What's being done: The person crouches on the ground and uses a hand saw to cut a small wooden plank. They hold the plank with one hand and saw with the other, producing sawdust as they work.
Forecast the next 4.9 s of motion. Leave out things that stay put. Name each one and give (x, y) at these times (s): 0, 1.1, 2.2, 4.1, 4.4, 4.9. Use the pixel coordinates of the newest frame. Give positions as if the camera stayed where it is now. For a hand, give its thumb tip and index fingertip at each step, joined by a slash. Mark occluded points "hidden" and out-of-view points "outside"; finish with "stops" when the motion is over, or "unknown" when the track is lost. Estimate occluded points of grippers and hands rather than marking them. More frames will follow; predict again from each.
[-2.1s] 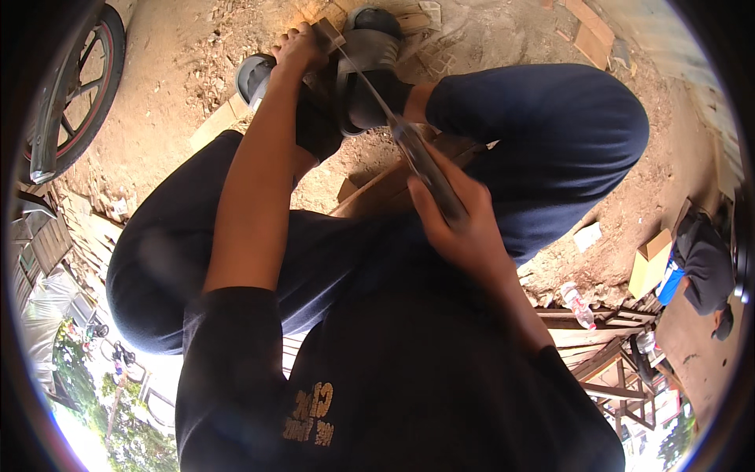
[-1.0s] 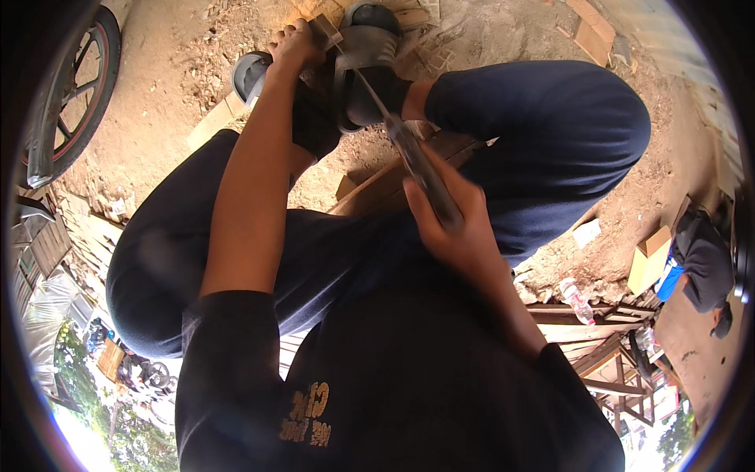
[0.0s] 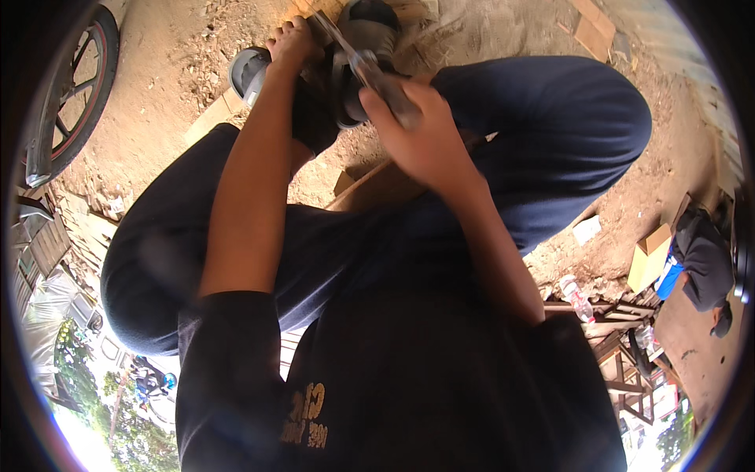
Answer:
hand saw with dark handle: (356, 58) (368, 105) (398, 143) (379, 116) (362, 91) (382, 110)
right hand: (373, 105)/(378, 86) (387, 168)/(397, 130) (425, 208)/(431, 170) (401, 182)/(397, 132) (391, 162)/(386, 117) (403, 171)/(396, 120)

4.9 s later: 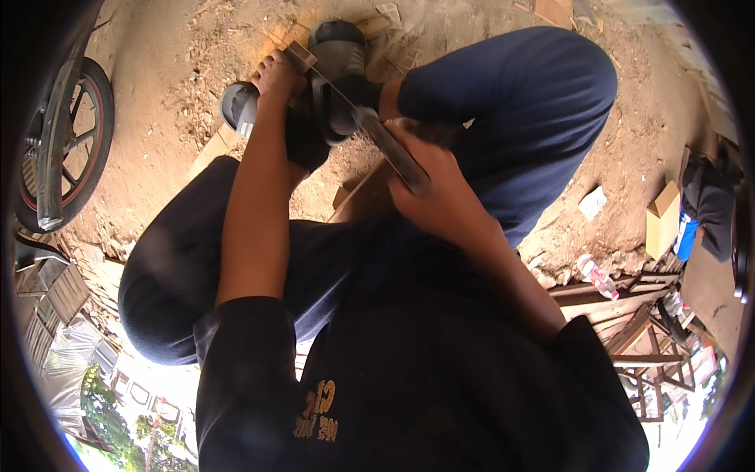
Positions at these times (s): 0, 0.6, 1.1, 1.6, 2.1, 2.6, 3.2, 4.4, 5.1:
hand saw with dark handle: (359, 112) (336, 87) (343, 105) (328, 65) (359, 123) (370, 122) (363, 120) (386, 146) (351, 115)
left hand: (297, 78)/(275, 56) (308, 81)/(284, 57) (297, 83)/(271, 60) (309, 76)/(284, 53) (299, 72)/(277, 51) (304, 72)/(300, 55) (300, 60)/(278, 53) (310, 60)/(285, 51) (308, 56)/(279, 45)
right hand: (387, 164)/(373, 119) (362, 146)/(359, 119) (381, 162)/(368, 128) (364, 116)/(355, 86) (397, 181)/(387, 137) (408, 192)/(400, 143) (394, 183)/(398, 133) (419, 198)/(421, 149) (383, 166)/(384, 123)

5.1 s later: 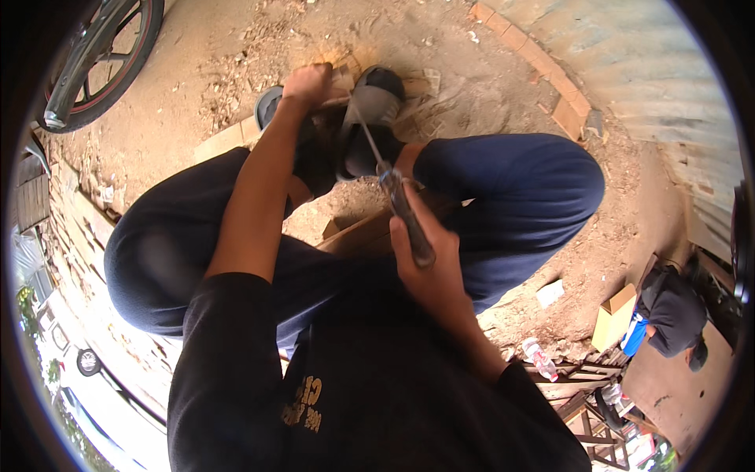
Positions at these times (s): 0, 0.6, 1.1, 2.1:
hand saw with dark handle: (383, 168) (379, 132) (378, 135) (373, 136)
left hand: (345, 90)/(323, 67) (339, 102)/(316, 68) (336, 109)/(319, 72) (328, 114)/(323, 75)
right hand: (396, 220)/(408, 184) (392, 173)/(398, 150) (392, 176)/(399, 154) (381, 184)/(393, 152)

